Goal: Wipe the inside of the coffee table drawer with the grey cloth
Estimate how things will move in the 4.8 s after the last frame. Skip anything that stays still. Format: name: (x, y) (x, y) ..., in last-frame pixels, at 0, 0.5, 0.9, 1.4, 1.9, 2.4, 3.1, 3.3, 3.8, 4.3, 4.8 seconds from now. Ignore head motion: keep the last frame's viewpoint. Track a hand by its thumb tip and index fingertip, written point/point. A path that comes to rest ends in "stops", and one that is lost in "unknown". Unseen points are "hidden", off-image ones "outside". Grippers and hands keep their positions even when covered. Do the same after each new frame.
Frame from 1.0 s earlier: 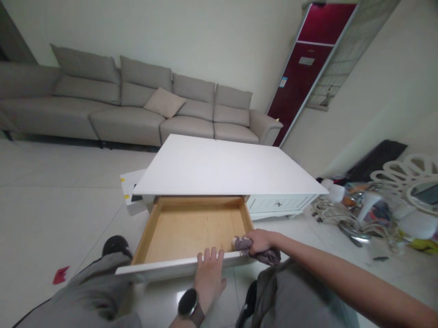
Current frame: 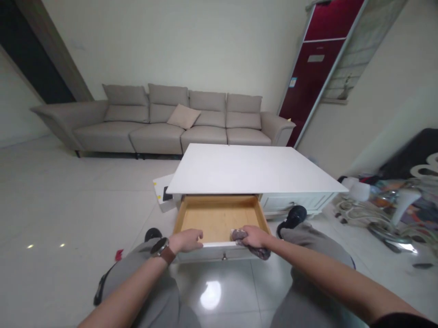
grey patterned cloth: (240, 240) (231, 240) (226, 237) (227, 235) (228, 234) (228, 234) (228, 235) (241, 238) (237, 238) (197, 237) (191, 237)
left hand: (201, 244)/(203, 238) (210, 234)/(210, 241) (209, 239)/(207, 245) (211, 247)/(208, 248) (216, 246)/(210, 246) (216, 247)/(210, 247) (215, 247)/(210, 247) (213, 248)/(207, 247) (203, 215)/(197, 221) (198, 210)/(196, 211) (198, 213)/(197, 212)

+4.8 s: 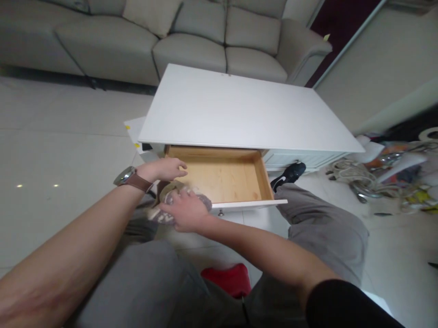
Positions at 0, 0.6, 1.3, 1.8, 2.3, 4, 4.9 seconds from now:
grey patterned cloth: (179, 200) (264, 197) (233, 175) (207, 169) (192, 168) (237, 169) (238, 168)
left hand: (187, 173)/(185, 170) (197, 182)/(197, 177) (204, 215)/(208, 207) (203, 206)/(206, 206) (205, 208)/(207, 208) unknown
right hand: (174, 222)/(164, 207) (271, 208)/(263, 195) (236, 195)/(231, 172) (207, 183)/(202, 169) (193, 181)/(187, 168) (240, 178)/(239, 169) (237, 178)/(239, 168)

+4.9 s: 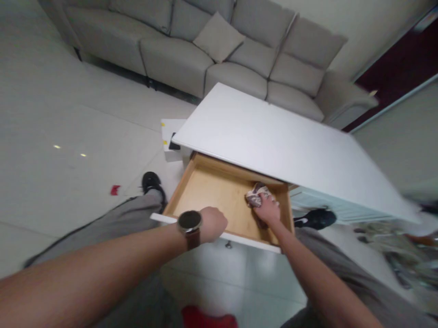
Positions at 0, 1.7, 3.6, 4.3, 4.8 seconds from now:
grey patterned cloth: (259, 196) (275, 195) (206, 177) (263, 192) (280, 196)
right hand: (256, 206)/(260, 196) (273, 191)/(286, 189) (208, 191)/(202, 183) (261, 201)/(257, 194) (268, 197)/(267, 192)

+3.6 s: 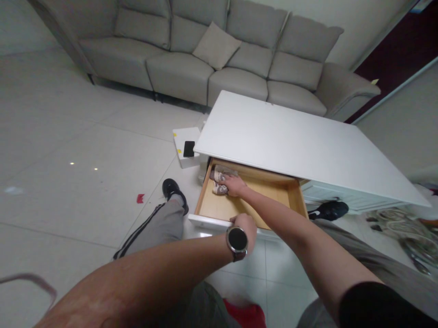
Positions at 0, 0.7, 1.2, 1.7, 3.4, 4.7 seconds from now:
grey patterned cloth: (222, 179) (275, 188) (292, 191) (293, 225) (217, 207) (223, 181)
right hand: (226, 192)/(219, 185) (275, 197)/(270, 191) (281, 193)/(279, 189) (288, 219)/(287, 217) (214, 206)/(213, 207) (221, 195)/(219, 182)

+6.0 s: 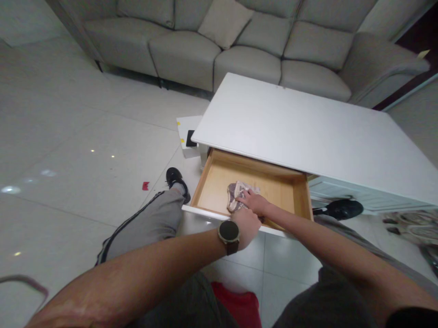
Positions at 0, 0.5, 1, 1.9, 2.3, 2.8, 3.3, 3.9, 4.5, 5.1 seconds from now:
grey patterned cloth: (240, 196) (214, 193) (222, 171) (280, 193) (279, 208) (267, 206) (225, 195) (217, 180) (280, 190) (307, 217)
right hand: (246, 212)/(236, 201) (215, 207)/(207, 192) (224, 186)/(219, 170) (282, 211)/(275, 188) (285, 229)/(273, 206) (272, 221)/(260, 202) (228, 211)/(219, 193) (214, 193)/(213, 175) (277, 203)/(273, 184) (311, 226)/(293, 209)

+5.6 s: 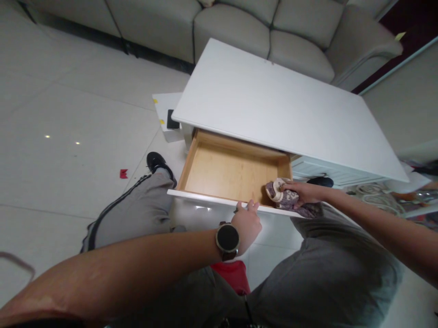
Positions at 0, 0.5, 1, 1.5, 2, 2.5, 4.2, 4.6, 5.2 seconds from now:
grey patterned cloth: (286, 196) (283, 194) (280, 194) (275, 195) (254, 189) (256, 195) (254, 188) (259, 176) (267, 153)
left hand: (253, 221)/(255, 219) (252, 220)/(253, 221) (253, 220)/(254, 222) (252, 219)/(256, 220) (254, 218)/(255, 216) (254, 219)/(258, 217) (255, 225)/(256, 226) (265, 165)/(266, 163) (268, 154)/(271, 140)
right hand: (295, 207)/(281, 193) (296, 206)/(281, 195) (290, 208)/(278, 196) (286, 203)/(273, 198) (262, 199)/(251, 194) (262, 203)/(251, 195) (253, 188)/(242, 180) unknown

